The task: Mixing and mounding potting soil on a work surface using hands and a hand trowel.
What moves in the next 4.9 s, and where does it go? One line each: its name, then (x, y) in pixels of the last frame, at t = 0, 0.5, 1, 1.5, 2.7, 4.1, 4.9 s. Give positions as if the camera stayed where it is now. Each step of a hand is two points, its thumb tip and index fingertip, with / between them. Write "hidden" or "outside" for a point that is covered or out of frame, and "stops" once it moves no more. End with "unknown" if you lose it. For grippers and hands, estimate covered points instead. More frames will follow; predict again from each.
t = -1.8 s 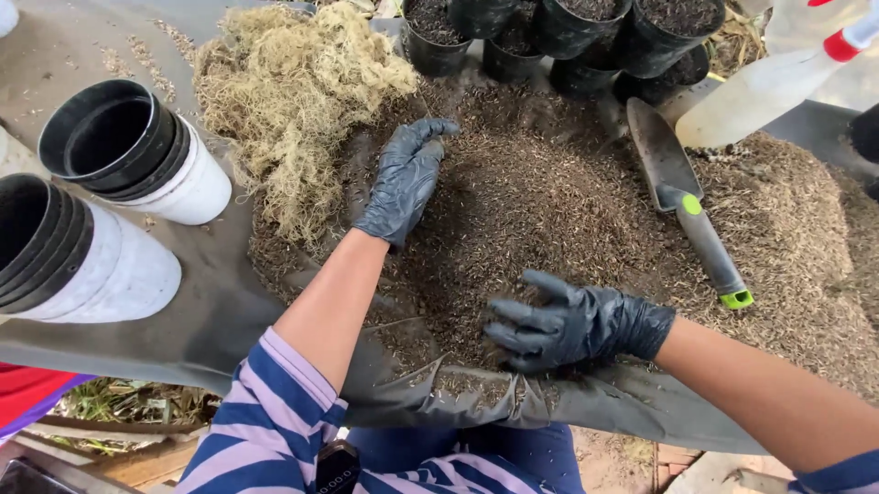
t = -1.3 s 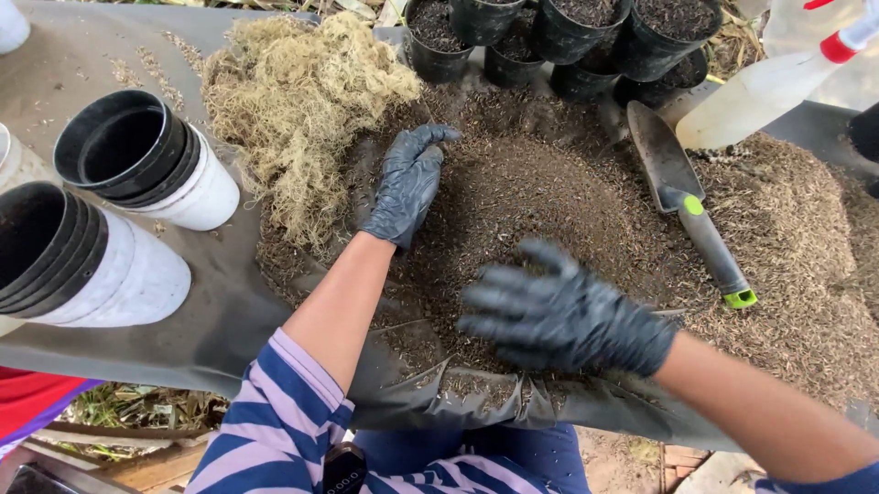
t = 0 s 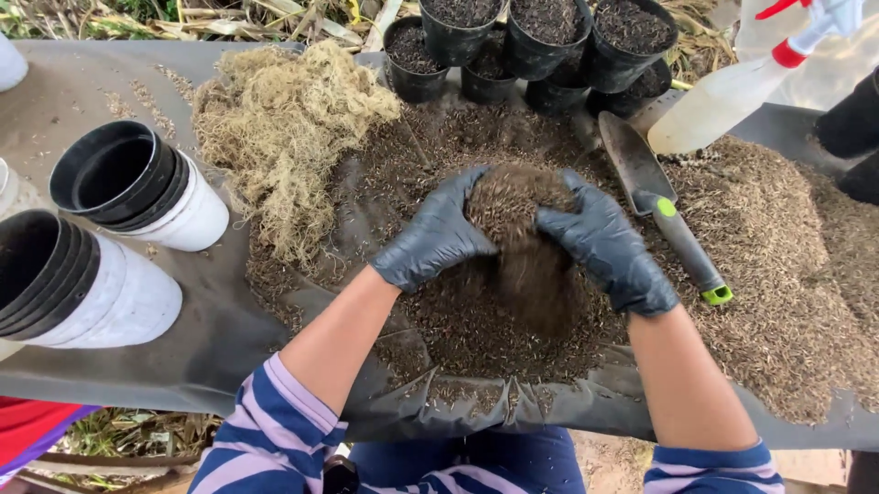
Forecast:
left hand: (518, 257)/(505, 161) (425, 160)/(424, 131) (505, 220)/(500, 161) (505, 197)/(514, 184) (435, 158)/(427, 146) (432, 179)/(437, 133) (474, 189)/(493, 144)
right hand: (526, 212)/(546, 169) (495, 151)/(508, 148) (515, 214)/(496, 174) (514, 218)/(515, 196) (513, 216)/(490, 191) (501, 145)/(490, 129) (498, 179)/(489, 161)

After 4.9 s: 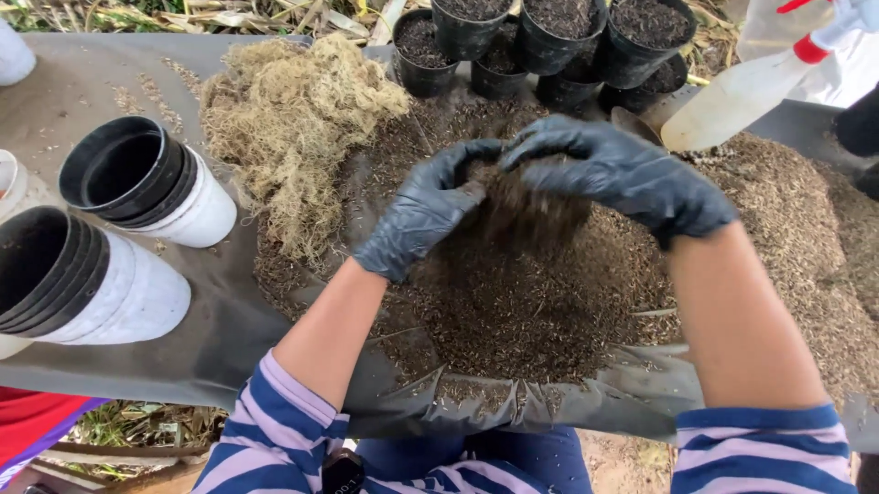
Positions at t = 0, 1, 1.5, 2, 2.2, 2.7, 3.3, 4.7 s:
hand trowel with grey and green handle: (635, 123) (635, 123) (635, 123) (635, 123) (635, 123) (635, 123) (635, 123) (663, 201)
pile of dark potting soil: (515, 254) (509, 260) (515, 243) (508, 256) (524, 257) (531, 266) (504, 260) (517, 270)
left hand: (485, 184)/(505, 139) (481, 185)/(498, 135) (435, 147)/(430, 131) (456, 179)/(442, 139) (458, 289)/(437, 180) (519, 245)/(492, 200) (460, 161)/(459, 147) (453, 256)/(421, 191)
right hand: (511, 176)/(501, 157) (559, 215)/(532, 198) (484, 358)/(458, 358) (568, 242)/(564, 210) (611, 273)/(627, 223) (582, 218)/(566, 224) (523, 174)/(531, 158) (673, 222)/(705, 245)

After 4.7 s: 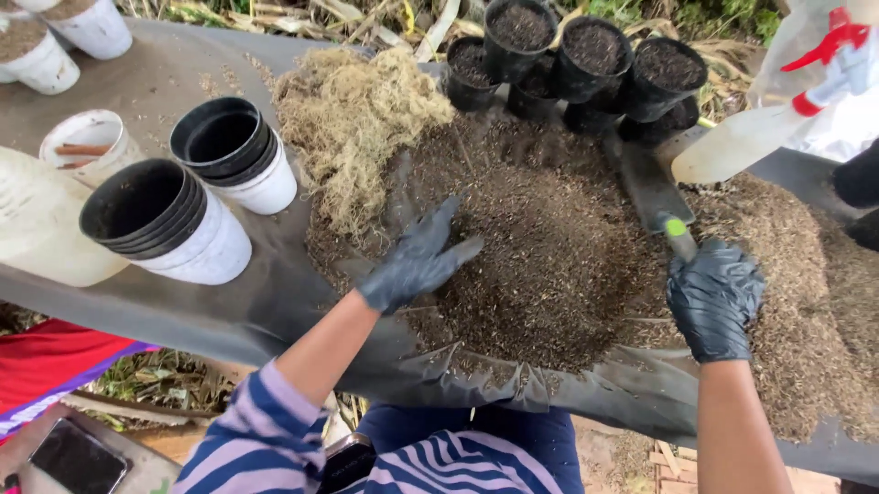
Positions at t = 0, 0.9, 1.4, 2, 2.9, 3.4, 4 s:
hand trowel with grey and green handle: (669, 220) (619, 234) (615, 169) (624, 178) (596, 358) (585, 294) (598, 274)
pile of dark potting soil: (536, 258) (540, 257) (529, 259) (537, 253) (532, 262) (520, 253) (511, 268)
left hand: (484, 236)/(459, 184) (515, 191)/(500, 169) (466, 187)/(463, 171) (454, 143)/(497, 139) (481, 173)/(516, 175) (445, 115)/(485, 121) (476, 154)/(459, 145)
right hand: (676, 239)/(704, 263) (624, 279)/(639, 265) (629, 198)/(632, 195) (643, 218)/(658, 198) (625, 361)/(620, 332) (615, 315)/(609, 300) (630, 298)/(620, 283)

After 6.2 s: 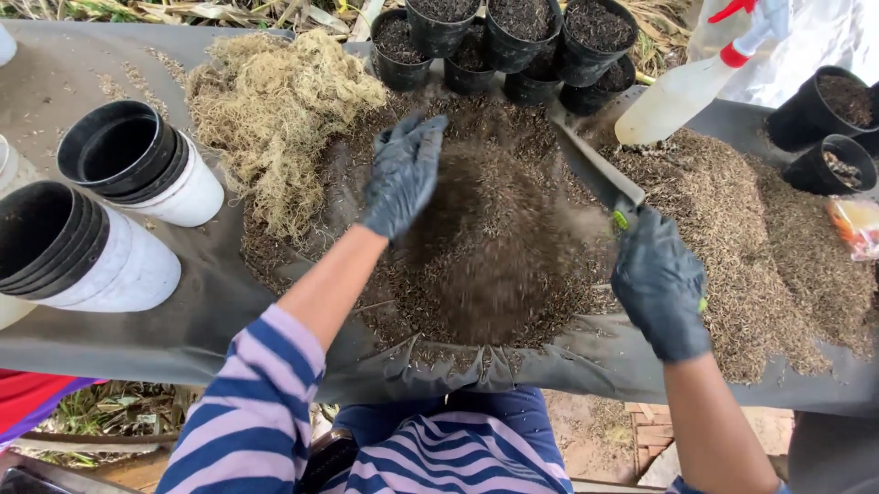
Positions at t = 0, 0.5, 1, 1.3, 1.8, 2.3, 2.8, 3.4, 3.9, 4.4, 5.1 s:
hand trowel with grey and green handle: (618, 196) (532, 166) (567, 178) (528, 249) (550, 356) (626, 260) (574, 211) (578, 265) (510, 273) (570, 158) (572, 195)
pile of dark potting soil: (488, 244) (487, 247) (484, 251) (477, 263) (494, 252) (490, 256) (496, 249) (488, 254) (478, 243) (490, 254) (484, 249)
left hand: (441, 148)/(441, 128) (463, 146)/(456, 132) (451, 148)/(431, 151) (413, 210)/(414, 193) (421, 252)/(403, 205) (413, 197)/(382, 158) (476, 166)/(450, 130) (418, 171)/(440, 172) (401, 165)/(427, 172) (428, 161)/(419, 136) (407, 158)/(437, 146)
right hand: (617, 235)/(629, 222) (536, 193)/(542, 196) (588, 212)/(600, 197) (557, 267)/(556, 246) (581, 346)/(570, 320) (633, 297)/(642, 300) (580, 263)/(599, 236) (622, 292)/(613, 296) (575, 291)/(541, 250) (572, 186)/(584, 178) (585, 205)/(593, 206)

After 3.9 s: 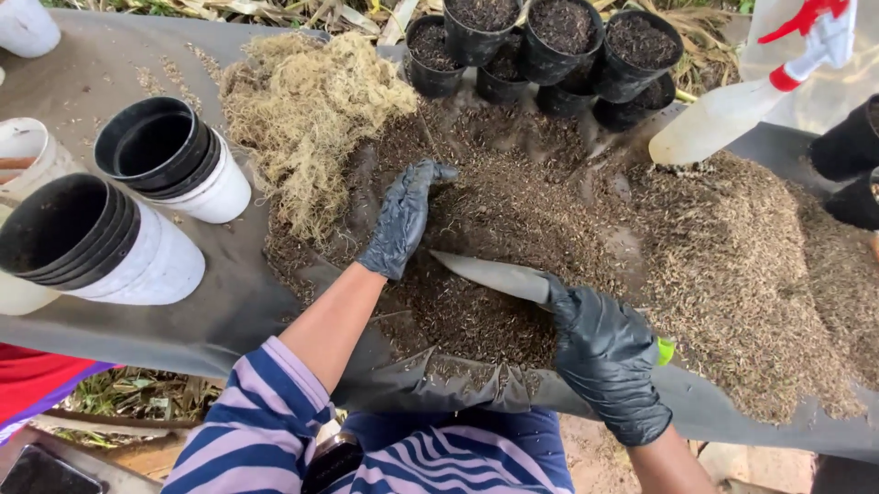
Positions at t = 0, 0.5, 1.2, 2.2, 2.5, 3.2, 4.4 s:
hand trowel with grey and green handle: (533, 287) (600, 172) (603, 211) (570, 283) (653, 269) (613, 182) (662, 217)
pile of dark potting soil: (501, 254) (511, 264) (508, 261) (505, 273) (508, 266) (502, 265) (508, 270)
left hand: (427, 170)/(452, 178) (454, 167)/(447, 141) (435, 164)/(466, 153) (447, 185)/(461, 158) (448, 181)/(435, 158) (410, 130)/(420, 114) (454, 201)/(435, 162)
right hand: (599, 310)/(567, 266) (601, 201)/(614, 194) (617, 223)/(625, 224) (591, 308)/(593, 297) (657, 303)/(664, 295) (611, 207)/(625, 206) (671, 237)/(682, 253)

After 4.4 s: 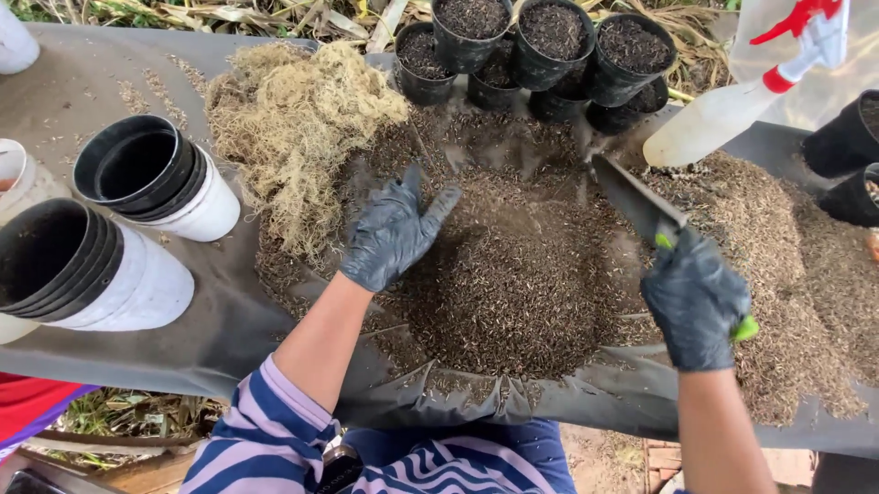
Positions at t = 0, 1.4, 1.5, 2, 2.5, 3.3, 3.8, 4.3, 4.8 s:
hand trowel with grey and green handle: (659, 220) (644, 312) (630, 340) (557, 311) (664, 305) (599, 258) (578, 274) (567, 393) (613, 254)
left hand: (449, 209)/(429, 170) (442, 169)/(469, 166) (447, 174)/(474, 172) (453, 181)/(484, 203) (433, 238)/(404, 183) (405, 190)/(452, 143) (396, 155)/(447, 168) (390, 158)/(443, 173) (422, 166)/(438, 164)
right hand: (669, 240)/(680, 255) (675, 321)/(666, 308) (641, 344)/(633, 324) (595, 330)/(579, 309) (671, 347)/(700, 320) (619, 302)/(629, 269) (602, 293)/(617, 278) (620, 383)/(589, 357) (628, 284)/(632, 273)

